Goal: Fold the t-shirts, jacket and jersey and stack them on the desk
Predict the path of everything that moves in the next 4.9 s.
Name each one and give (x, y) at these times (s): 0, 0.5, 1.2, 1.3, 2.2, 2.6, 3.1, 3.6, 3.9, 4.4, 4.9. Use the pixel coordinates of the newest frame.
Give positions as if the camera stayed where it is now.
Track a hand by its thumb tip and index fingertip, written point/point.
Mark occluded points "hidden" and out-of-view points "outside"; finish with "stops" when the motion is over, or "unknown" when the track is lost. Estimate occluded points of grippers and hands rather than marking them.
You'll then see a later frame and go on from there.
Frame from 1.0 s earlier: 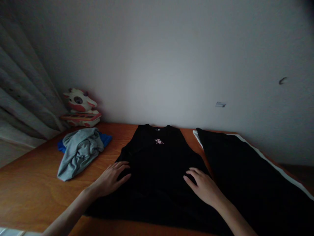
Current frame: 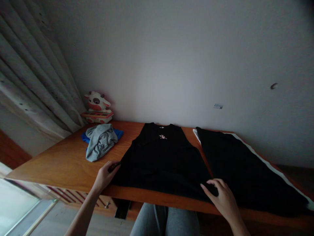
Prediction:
black sleeveless shirt: (160, 161) (161, 161) (162, 155) (162, 156) (162, 177) (164, 159) (162, 162) (158, 177) (158, 176) (161, 167) (162, 164)
left hand: (122, 165)/(120, 163) (117, 164)/(115, 162) (120, 152)/(119, 152) (120, 161)/(117, 156) (113, 178)/(117, 170) (123, 144)/(120, 139) (121, 170)/(112, 176) (112, 169)/(109, 170) (123, 154)/(120, 157) (130, 137)/(126, 140) (134, 130)/(131, 130)
right hand: (203, 186)/(207, 184) (209, 189)/(211, 182) (207, 168)/(210, 166) (208, 178)/(208, 173) (210, 188)/(210, 189) (208, 155)/(210, 154) (210, 186)/(218, 193) (208, 181)/(210, 187) (199, 166)/(200, 172) (197, 148)/(200, 151) unknown

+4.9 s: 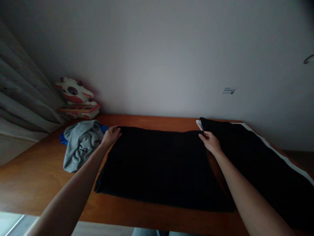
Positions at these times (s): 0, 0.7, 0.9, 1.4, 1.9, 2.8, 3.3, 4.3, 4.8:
black sleeveless shirt: (161, 167) (158, 175) (158, 175) (158, 175) (158, 175) (163, 180) (240, 173) (211, 148) (211, 148)
left hand: (123, 127)/(121, 127) (131, 185)/(131, 165) (118, 186)/(118, 167) (132, 172)/(133, 158) (137, 145)/(135, 138) (133, 138)/(133, 139) unknown

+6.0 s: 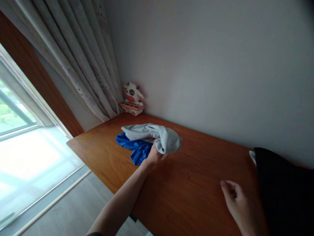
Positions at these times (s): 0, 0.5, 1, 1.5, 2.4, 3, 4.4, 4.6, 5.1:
grey t-shirt: (155, 135) (186, 161) (232, 176) (227, 175) (218, 172) (202, 174) (211, 180) (212, 181) (207, 178)
blue jersey: (136, 148) (153, 163) (162, 149) (124, 141) (135, 130) stops
left hand: (168, 150)/(164, 149) (195, 192)/(195, 190) (183, 170)/(188, 168) (147, 142)/(146, 137) (171, 151)/(172, 149) (188, 168)/(195, 158) (184, 163)/(182, 160) (190, 182)/(189, 162) (187, 169)/(188, 158)
right hand: (221, 182)/(225, 184) (205, 185)/(206, 175) (270, 190)/(251, 176) unknown

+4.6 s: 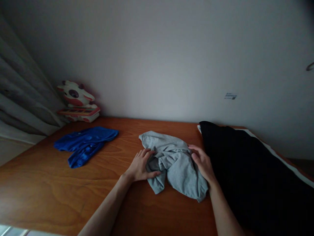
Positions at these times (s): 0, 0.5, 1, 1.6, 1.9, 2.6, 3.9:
grey t-shirt: (173, 163) (170, 162) (176, 157) (173, 161) (174, 162) (151, 171) (158, 159)
left hand: (158, 172)/(155, 154) (154, 161)/(154, 150) (149, 156)/(150, 149) (143, 156)/(145, 148) (149, 163)/(150, 155) (123, 154)/(127, 153) (126, 161)/(126, 159)
right hand: (190, 155)/(189, 147) (180, 161)/(177, 152) unknown

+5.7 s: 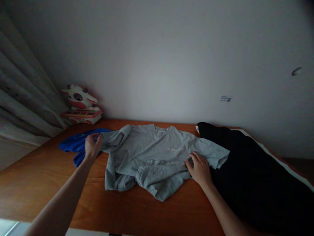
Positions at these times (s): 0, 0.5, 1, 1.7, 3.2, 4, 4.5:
grey t-shirt: (155, 157) (156, 157) (160, 159) stops
left hand: (102, 133)/(101, 133) (120, 139)/(117, 141) (145, 145)/(146, 141) (136, 157)/(132, 156) (132, 159)/(135, 156) (150, 152)/(150, 149) (151, 153)/(153, 151)
right hand: (188, 159)/(188, 155) (187, 160)/(188, 155) (188, 159)/(189, 155) (149, 147)/(149, 145) (168, 139)/(167, 138) (179, 151)/(177, 151) (179, 152)/(177, 151)

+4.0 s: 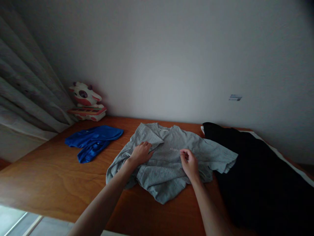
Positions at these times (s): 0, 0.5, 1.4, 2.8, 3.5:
grey t-shirt: (166, 159) (164, 159) (159, 157) (159, 153) (158, 153)
left hand: (151, 152)/(151, 149) (152, 153)/(154, 151) (105, 121)/(104, 118) (137, 172)/(136, 169) (126, 161)/(129, 161)
right hand: (181, 153)/(180, 152) (181, 153)/(179, 152) (180, 153)/(179, 153) (181, 174)/(180, 163) (174, 188)/(173, 184)

